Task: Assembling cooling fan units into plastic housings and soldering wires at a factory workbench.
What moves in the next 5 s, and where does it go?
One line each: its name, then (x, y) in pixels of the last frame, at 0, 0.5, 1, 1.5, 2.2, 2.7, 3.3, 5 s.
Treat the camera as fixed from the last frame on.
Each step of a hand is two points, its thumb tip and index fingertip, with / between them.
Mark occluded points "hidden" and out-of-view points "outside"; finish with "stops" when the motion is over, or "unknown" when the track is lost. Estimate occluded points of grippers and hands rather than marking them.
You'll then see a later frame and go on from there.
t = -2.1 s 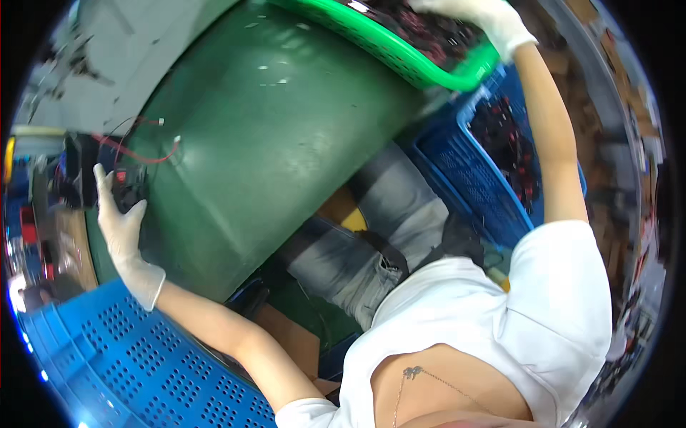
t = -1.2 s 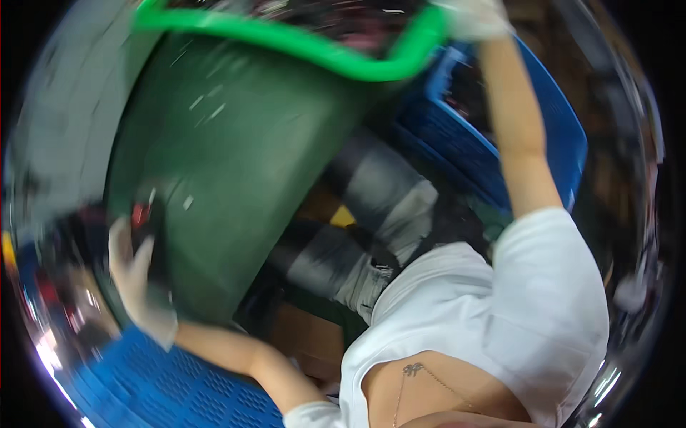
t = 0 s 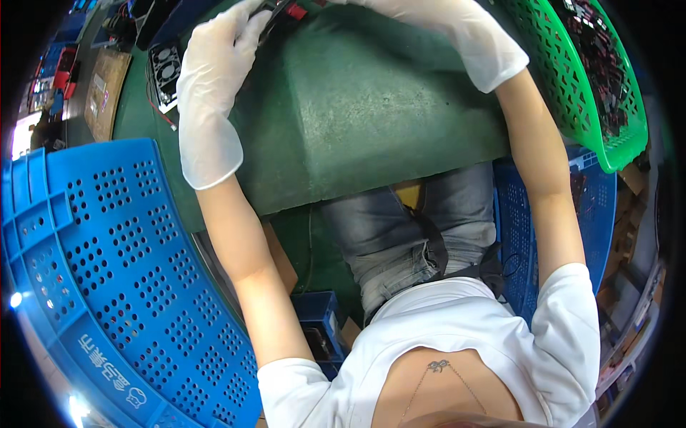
black dual-fan panel with red terminal: (279, 16) (310, 36) (305, 1) outside (314, 24) (315, 40) (298, 63) (312, 56)
small black and red fuse holder: hidden outside outside outside outside outside (288, 5) outside
left hand: (271, 26)/(253, 8) (286, 46)/(301, 6) (255, 22)/outside (274, 11)/outside (324, 24)/outside (319, 14)/outside (312, 11)/outside (298, 23)/(305, 11)

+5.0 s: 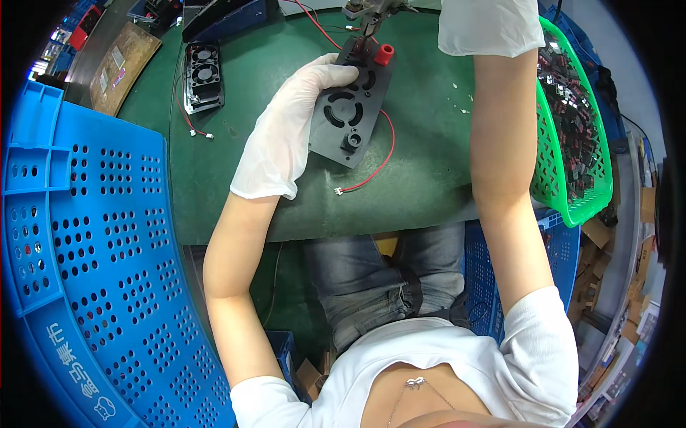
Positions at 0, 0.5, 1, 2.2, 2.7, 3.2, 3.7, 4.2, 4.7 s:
black dual-fan panel with red terminal: (349, 103) (359, 109) (350, 102) (619, 284) (584, 302) hidden hidden hidden hidden
black dual-fan panel with red terminal: (203, 77) (203, 77) (203, 77) hidden (191, 59) (219, 45) (320, 37) (358, 81) (364, 103)
small black and red fuse holder: (362, 49) (379, 54) (374, 38) (645, 290) hidden hidden hidden hidden hidden
small black and red fuse holder: hidden hidden hidden hidden hidden hidden hidden (557, 150) (401, 42)
left hand: (353, 71)/(351, 60) (361, 75)/(363, 64) (367, 64)/(380, 51) (222, 42)/(187, 35) (207, 77)/(181, 72) (199, 35)/(227, 28) (311, 21)/(340, 20) (371, 58)/(370, 49) (379, 86)/(379, 70)

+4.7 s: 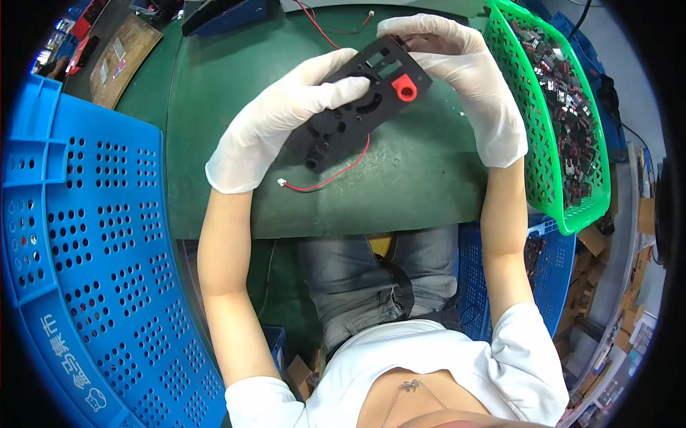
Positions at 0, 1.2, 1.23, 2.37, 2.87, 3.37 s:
black dual-fan panel with red terminal: (359, 104) (371, 60) (372, 61) (389, 88) (338, 81) (338, 95)
small black and red fuse holder: (399, 43) (384, 42) (386, 47) (403, 54) (354, 23) (346, 43)
left hand: (374, 87)/(376, 71) (363, 81)/(355, 51) (362, 80)/(355, 50) (387, 79)/(379, 49) (349, 49)/(357, 30) (346, 62)/(353, 55)
right hand: (406, 61)/(386, 31) (368, 61)/(361, 14) (369, 67)/(361, 14) (400, 22)/(380, 2) outside unknown

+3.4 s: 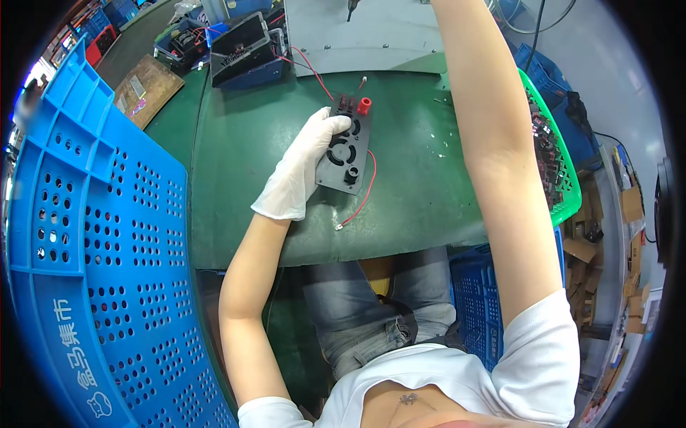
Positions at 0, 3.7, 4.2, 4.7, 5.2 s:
black dual-fan panel with red terminal: (347, 146) (355, 146) (382, 169) hidden hidden
small black and red fuse holder: (347, 105) (370, 94) (400, 119) hidden hidden
left hand: (348, 121)/(352, 115) (363, 116)/(367, 100) (363, 158)/(364, 103) (288, 119)/(314, 74) (280, 144)/(293, 98)

